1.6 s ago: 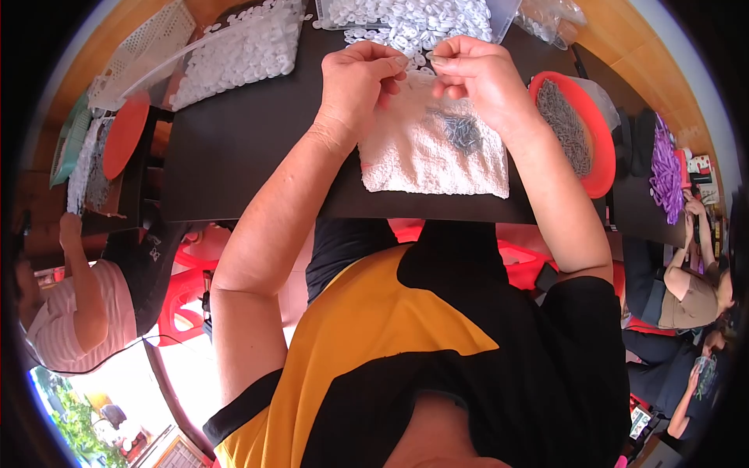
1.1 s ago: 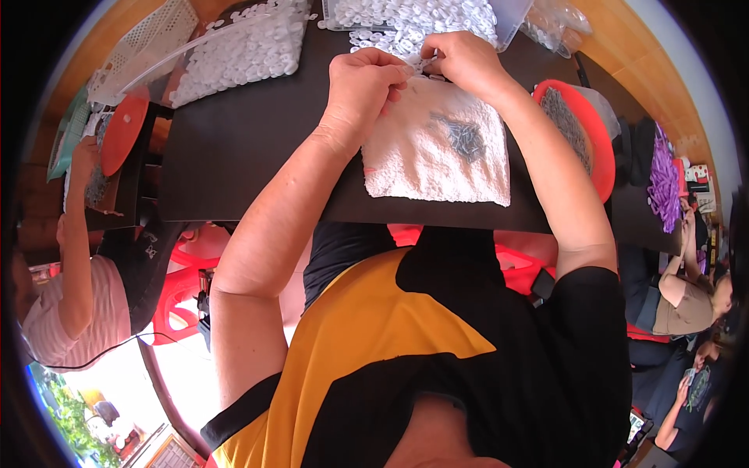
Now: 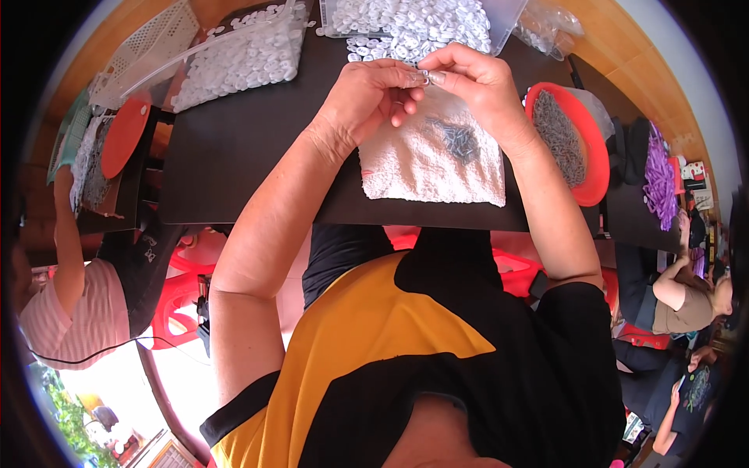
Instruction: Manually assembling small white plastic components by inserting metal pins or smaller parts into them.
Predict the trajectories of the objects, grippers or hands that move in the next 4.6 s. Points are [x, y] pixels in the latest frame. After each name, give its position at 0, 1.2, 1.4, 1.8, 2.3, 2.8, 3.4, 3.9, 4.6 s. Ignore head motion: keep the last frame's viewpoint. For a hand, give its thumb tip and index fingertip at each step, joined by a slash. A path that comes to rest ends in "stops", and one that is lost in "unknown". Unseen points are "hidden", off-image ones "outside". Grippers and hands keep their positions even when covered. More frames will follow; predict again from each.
small translucent plastic piece: [425, 77] [410, 69] [412, 73] [416, 70] [414, 73] [413, 74] [413, 75] [410, 79] [415, 85]
left hand: [413, 74]/[421, 82] [399, 61]/[402, 64] [402, 66]/[407, 72] [406, 68]/[410, 71] [408, 73]/[411, 77] [408, 74]/[410, 78] [409, 76]/[409, 78] [407, 81]/[408, 83] [411, 84]/[410, 87]
right hand: [436, 73]/[426, 65] [429, 75]/[422, 70] [429, 77]/[420, 71] [431, 69]/[426, 62] [432, 72]/[427, 66] [434, 75]/[428, 68] [435, 76]/[428, 70] [425, 82]/[418, 77] [432, 89]/[426, 82]

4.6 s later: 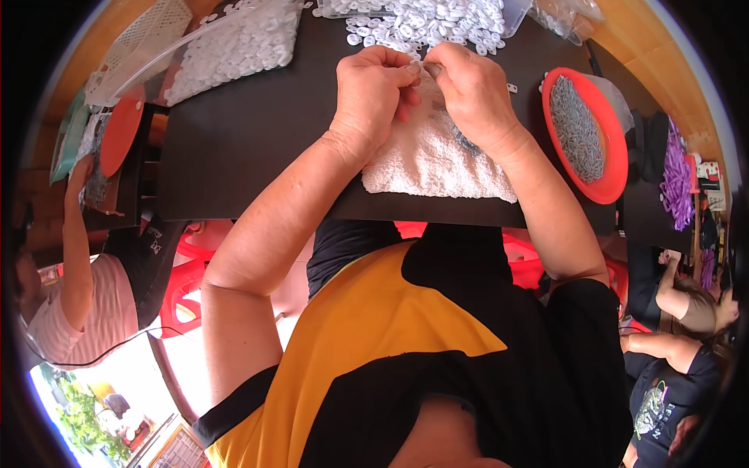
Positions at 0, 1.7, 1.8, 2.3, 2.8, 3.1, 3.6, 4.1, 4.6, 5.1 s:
small translucent plastic piece: [420, 67] [413, 50] [415, 50] [424, 55] stops
left hand: [416, 66]/[416, 69] [403, 49]/[406, 52] [405, 49]/[407, 53] [418, 56]/[416, 58] [418, 59]/[417, 60] [420, 60]/[417, 63] [418, 59]/[417, 61] stops
right hand: [439, 71]/[433, 64] [451, 50]/[446, 49] [455, 53]/[448, 50] [451, 52]/[438, 45] [448, 54]/[439, 48] [447, 55]/[437, 47] [442, 55]/[431, 46] [450, 49]/[439, 38] stops

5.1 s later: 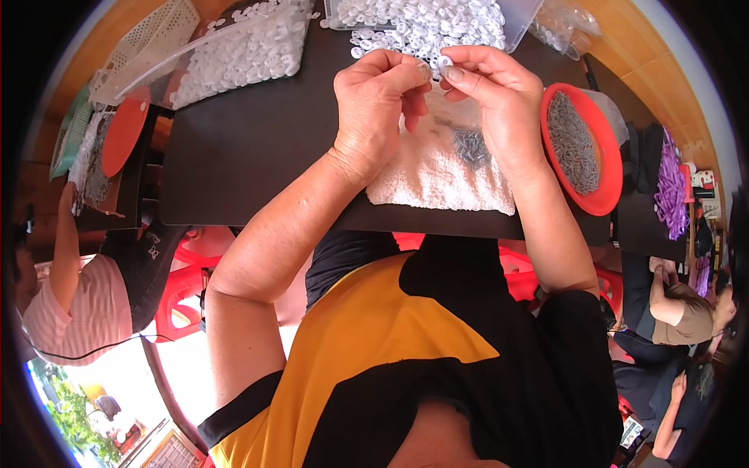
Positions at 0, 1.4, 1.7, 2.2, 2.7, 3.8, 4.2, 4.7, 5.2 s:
small white plastic ring: [445, 63] [449, 90] [446, 96] [436, 97] hidden hidden hidden hidden hidden
small translucent plastic piece: [428, 69] [450, 99] hidden hidden hidden hidden hidden hidden hidden
left hand: [424, 69]/[421, 73] [462, 111]/[451, 86] [458, 117]/[441, 91] [459, 112]/[446, 97] [401, 58]/[395, 62] [409, 56]/[419, 72] [411, 78]/[407, 80] [414, 103]/[412, 100] [439, 104]/[443, 98]
right hand: [455, 69]/[445, 55] [463, 84]/[456, 100] [458, 86]/[453, 109] [455, 85]/[446, 106] outside [430, 62]/[426, 56] [444, 108]/[442, 104] [453, 111]/[454, 107] [461, 107]/[456, 95]

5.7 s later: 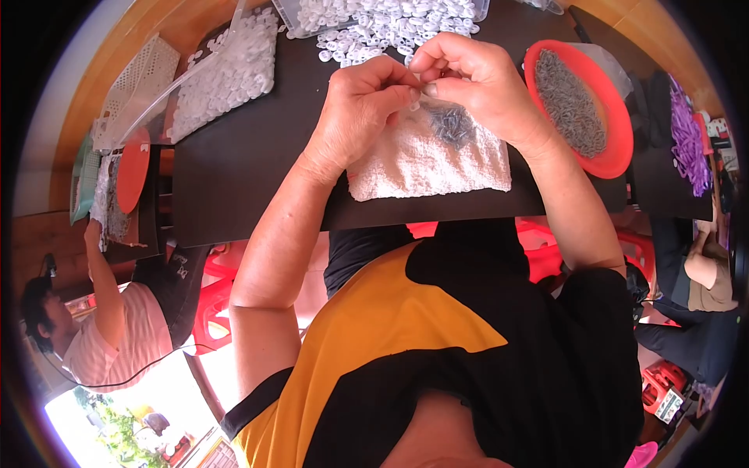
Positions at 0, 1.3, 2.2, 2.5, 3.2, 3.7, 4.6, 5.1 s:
small translucent plastic piece: hidden hidden hidden hidden hidden [394, 80] [390, 62] [400, 65]
left hand: [414, 92]/[418, 88] [406, 82]/[410, 85] [406, 81]/[408, 82] [393, 83]/[397, 84] [387, 111]/[385, 106] [387, 84]/[387, 84] [379, 58]/[384, 58] [388, 64]/[394, 63]
right hand: [431, 87]/[422, 73] [436, 86]/[429, 76] [427, 83]/[421, 75] [437, 78]/[432, 72] [435, 101]/[429, 101] [435, 98]/[426, 90] [418, 64]/[413, 61] [417, 62]/[413, 58]

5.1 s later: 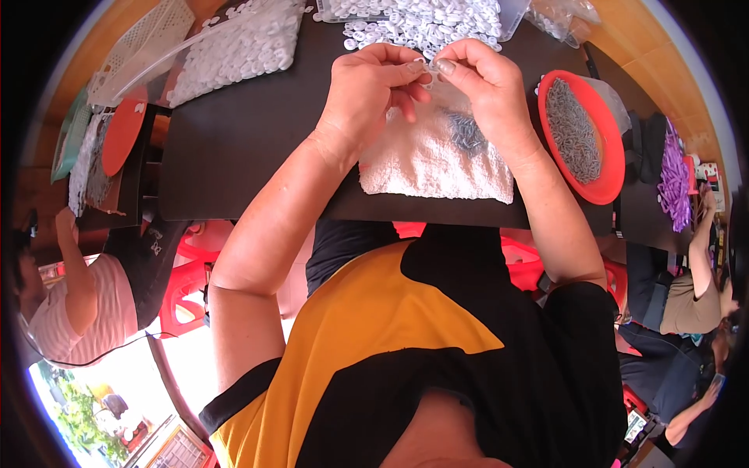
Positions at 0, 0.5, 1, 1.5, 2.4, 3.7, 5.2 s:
small translucent plastic piece: [427, 67] [428, 67] [426, 67] [427, 67] [428, 75] [406, 57] [419, 55]
left hand: [417, 63]/[421, 64] [418, 64]/[422, 64] [416, 65]/[419, 67] [414, 65]/[419, 68] [417, 69]/[419, 73] [397, 55]/[400, 60] [409, 52]/[408, 53]
right hand: [444, 67]/[440, 63] [440, 64]/[435, 60] [438, 63]/[435, 60] [439, 63]/[437, 61] [443, 74]/[435, 68] [426, 39]/[416, 36] [447, 47]/[434, 47]

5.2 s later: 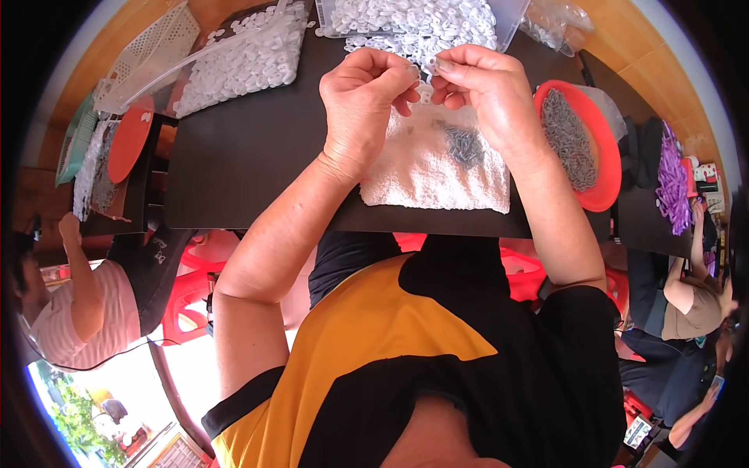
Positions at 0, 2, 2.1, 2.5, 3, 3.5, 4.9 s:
small white plastic ring: [432, 66] [427, 76] [424, 78] [437, 84] [436, 94] [428, 97] [432, 99]
small translucent plastic piece: [418, 71] [422, 84] [422, 86] [434, 94] hidden hidden hidden
left hand: [408, 68]/[407, 69] [420, 87]/[414, 68] [420, 87]/[414, 68] [443, 97]/[432, 67] [444, 112]/[434, 85] [447, 114]/[433, 92] [449, 119]/[436, 98]
right hand: [444, 63]/[432, 63] [439, 74]/[433, 81] [438, 75]/[431, 81] [452, 74]/[444, 86] [449, 84]/[441, 102] [441, 87]/[433, 108] [449, 91]/[437, 105]

